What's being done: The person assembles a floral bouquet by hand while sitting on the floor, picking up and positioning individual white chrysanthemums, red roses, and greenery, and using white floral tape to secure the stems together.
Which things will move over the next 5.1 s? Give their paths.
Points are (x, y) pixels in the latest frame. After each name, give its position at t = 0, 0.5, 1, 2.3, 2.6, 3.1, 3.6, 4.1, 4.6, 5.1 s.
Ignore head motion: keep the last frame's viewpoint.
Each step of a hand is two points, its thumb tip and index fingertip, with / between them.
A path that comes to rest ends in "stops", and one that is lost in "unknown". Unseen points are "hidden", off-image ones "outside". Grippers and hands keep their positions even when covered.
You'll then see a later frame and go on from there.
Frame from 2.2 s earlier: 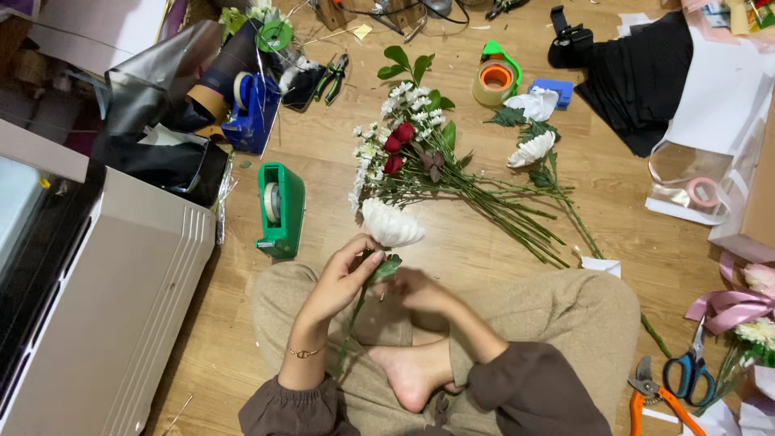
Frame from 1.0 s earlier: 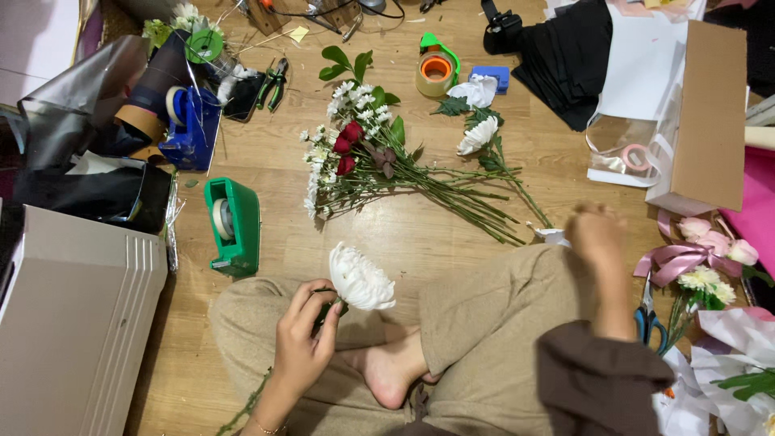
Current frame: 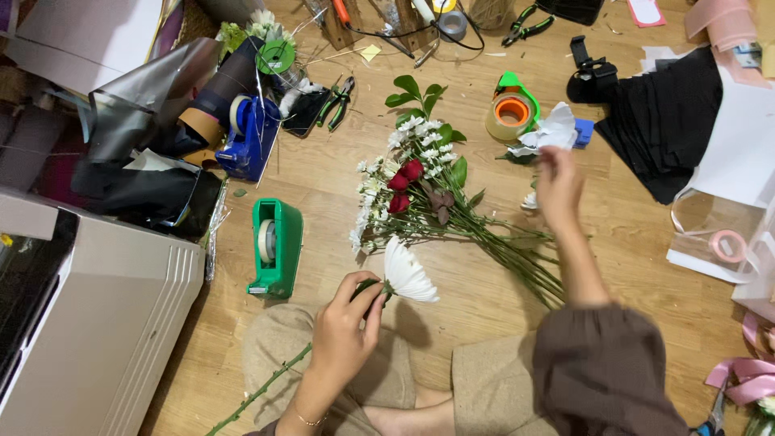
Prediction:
white chrysanthemum with long stem: (406, 274) (439, 328) (444, 366) (429, 353) (387, 312) outside outside outside outside outside
left hand: (380, 297)/(382, 288) (410, 332)/(413, 322) (410, 359)/(414, 350) (404, 345)/(404, 339) (371, 327)/(368, 320) (385, 416)/(381, 412) outside outside/(419, 431) outside outside
right hand: (546, 164)/(541, 150) (450, 335)/(466, 323) (446, 391)/(447, 384) (442, 382)/(441, 373) (553, 261)/(554, 261) outside outside outside outside outside

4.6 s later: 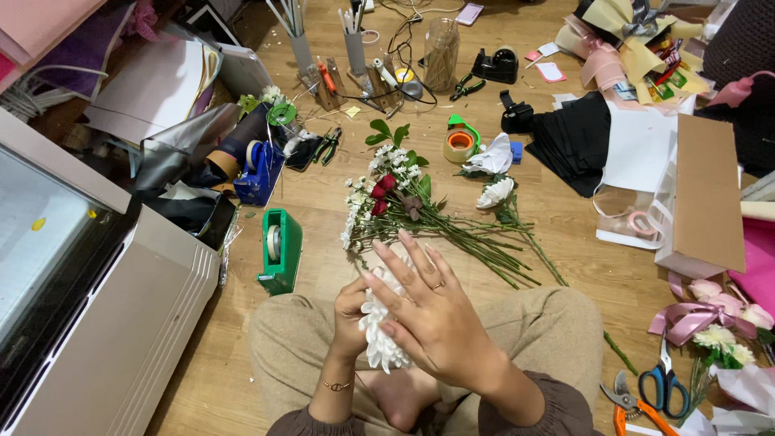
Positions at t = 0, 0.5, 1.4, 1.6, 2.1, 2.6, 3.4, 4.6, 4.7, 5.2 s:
white chrysanthemum with long stem: (383, 321) (390, 327) (332, 296) (287, 263) (540, 149) (542, 184) stops
white chrysanthemum with leafy stem: (496, 194) (496, 194) (496, 194) (496, 194) (496, 194) (502, 192) (373, 210) (365, 301) (367, 301) (380, 303)
left hand: (398, 307)/(398, 306) (391, 311)/(389, 319) (334, 285)/(336, 272) (327, 262)/(335, 255) (401, 265)/(397, 245) (415, 263)/(417, 252) (430, 208)/(431, 182) (399, 283)/(426, 260) (398, 280)/(425, 257) (388, 284)/(414, 259)
right hand: (382, 324)/(364, 275) (407, 325)/(391, 255) (415, 289)/(422, 235) (420, 270)/(414, 255) (575, 224)/(576, 221) (531, 252)/(547, 259) (480, 236)/(467, 227) (415, 327)/(418, 313) (419, 311)/(418, 300) (416, 315)/(433, 315)

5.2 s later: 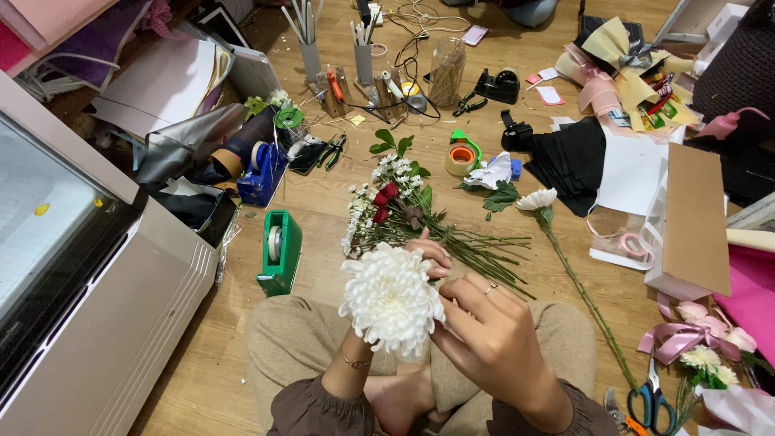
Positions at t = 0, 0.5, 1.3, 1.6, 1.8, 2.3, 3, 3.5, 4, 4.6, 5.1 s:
white chrysanthemum with leafy stem: (391, 299) (383, 294) (326, 232) (450, 179) (503, 177) (492, 200) stops
red rose: (382, 198) (382, 198) (382, 198) (382, 198) (382, 198) (382, 198) (384, 195) (383, 233) (388, 219) (441, 238) (457, 248)
red rose: (380, 216) (380, 216) (380, 216) (380, 216) (380, 216) (380, 216) (359, 243) (341, 266) (335, 264) stops
left hand: (399, 282)/(425, 260) (374, 294)/(398, 267) (360, 233)/(361, 224) (428, 271)/(421, 246) (411, 281)/(412, 269) (407, 275)/(408, 270) (406, 250)/(406, 241) (367, 253)/(371, 254) (388, 247)/(389, 226) (405, 242)/(414, 233) (414, 249)/(421, 245)
right hand: (428, 312)/(444, 313) (456, 312)/(456, 311) (426, 268)/(425, 251) (523, 246)/(520, 236) (553, 237)/(553, 237) (435, 240)/(438, 231) (447, 223)/(444, 222) (430, 243)/(428, 236) (409, 261)/(407, 253) (472, 281)/(485, 212) (462, 265)/(480, 232)

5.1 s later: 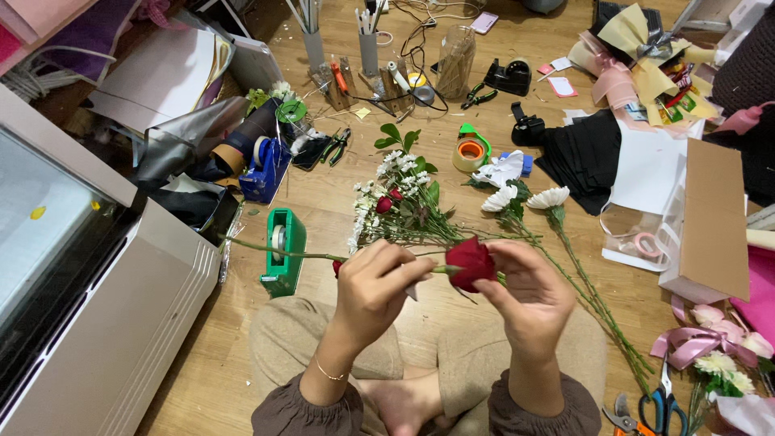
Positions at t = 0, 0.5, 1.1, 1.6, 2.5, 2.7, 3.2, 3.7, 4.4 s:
red rose: (470, 264) (459, 252) (460, 260) (468, 276) (329, 244) (354, 291) (359, 293) hidden hidden
red rose: (338, 268) (338, 268) (338, 268) (338, 268) (338, 268) (338, 268) (336, 244) (330, 236) (432, 252)
left hand: (425, 267)/(433, 262) (424, 250)/(430, 269) (428, 255)/(437, 262) (443, 261)/(446, 259) (347, 248)/(355, 242) (377, 285)/(382, 282) (405, 304)/(376, 303) (361, 231)/(373, 212) (423, 249)/(428, 261)
right hand: (475, 281)/(494, 247) (488, 297)/(487, 271) (463, 295)/(467, 286) (441, 287)/(454, 279) (427, 264)/(433, 264) (440, 304)/(443, 298) (438, 234)/(439, 232) (427, 246)/(423, 244) (465, 270)/(455, 257)

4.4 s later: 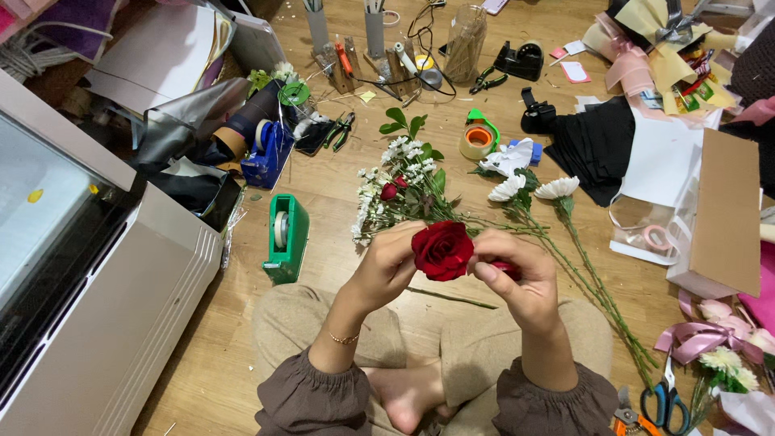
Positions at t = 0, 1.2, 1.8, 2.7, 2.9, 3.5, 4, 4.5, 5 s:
red rose: (442, 251) (449, 246) (452, 245) (464, 252) (463, 253) (466, 267) (466, 231) (465, 246) (464, 263)
left hand: (431, 245)/(435, 257) (431, 246)/(441, 253) (434, 247)/(439, 259) (444, 246)/(455, 251) (441, 248)/(456, 248) (440, 262)/(458, 256) (441, 246)/(453, 231) (441, 246)/(454, 231) (440, 249)/(458, 244)
right hand: (475, 269)/(465, 255) (476, 266)/(470, 254) (466, 268)/(466, 260) (457, 273)/(475, 241) (463, 271)/(471, 241) (450, 274)/(462, 281) (478, 276)/(473, 245) (463, 273)/(460, 257) (439, 267)/(450, 264)

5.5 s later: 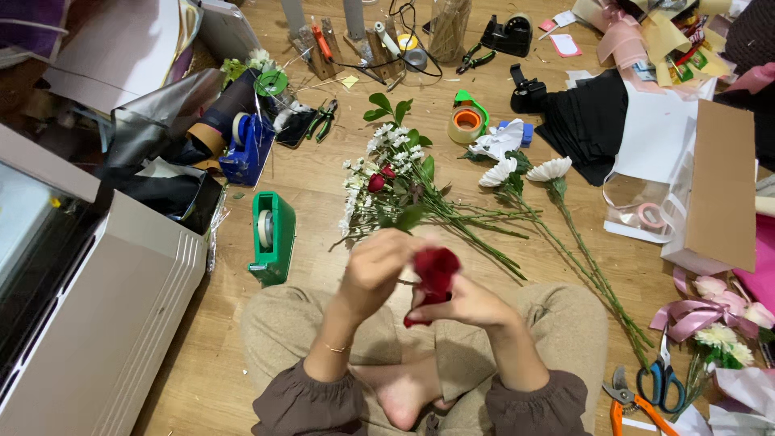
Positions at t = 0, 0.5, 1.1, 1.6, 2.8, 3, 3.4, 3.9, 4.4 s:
red rose: (436, 268) (274, 234) (340, 240) stops
red rose: (375, 183) (375, 183) (373, 166) (366, 175) (464, 297) (474, 299) (476, 302) (474, 299) (471, 292)
left hand: (415, 253)/(430, 251) (295, 235)/(270, 236) (362, 251)/(334, 258) (398, 216)/(392, 198) (421, 261)/(429, 245) (427, 261)/(435, 243) (425, 262)/(433, 249) (423, 263)/(433, 251) (426, 268)/(442, 254)
right hand: (408, 323)/(409, 311) (454, 212)/(445, 209) (436, 205)/(436, 200) (430, 231)/(435, 220) (492, 306)/(489, 293) (471, 301)/(477, 284) (477, 305)/(486, 292) (475, 303)/(471, 289) (421, 276)/(440, 261)

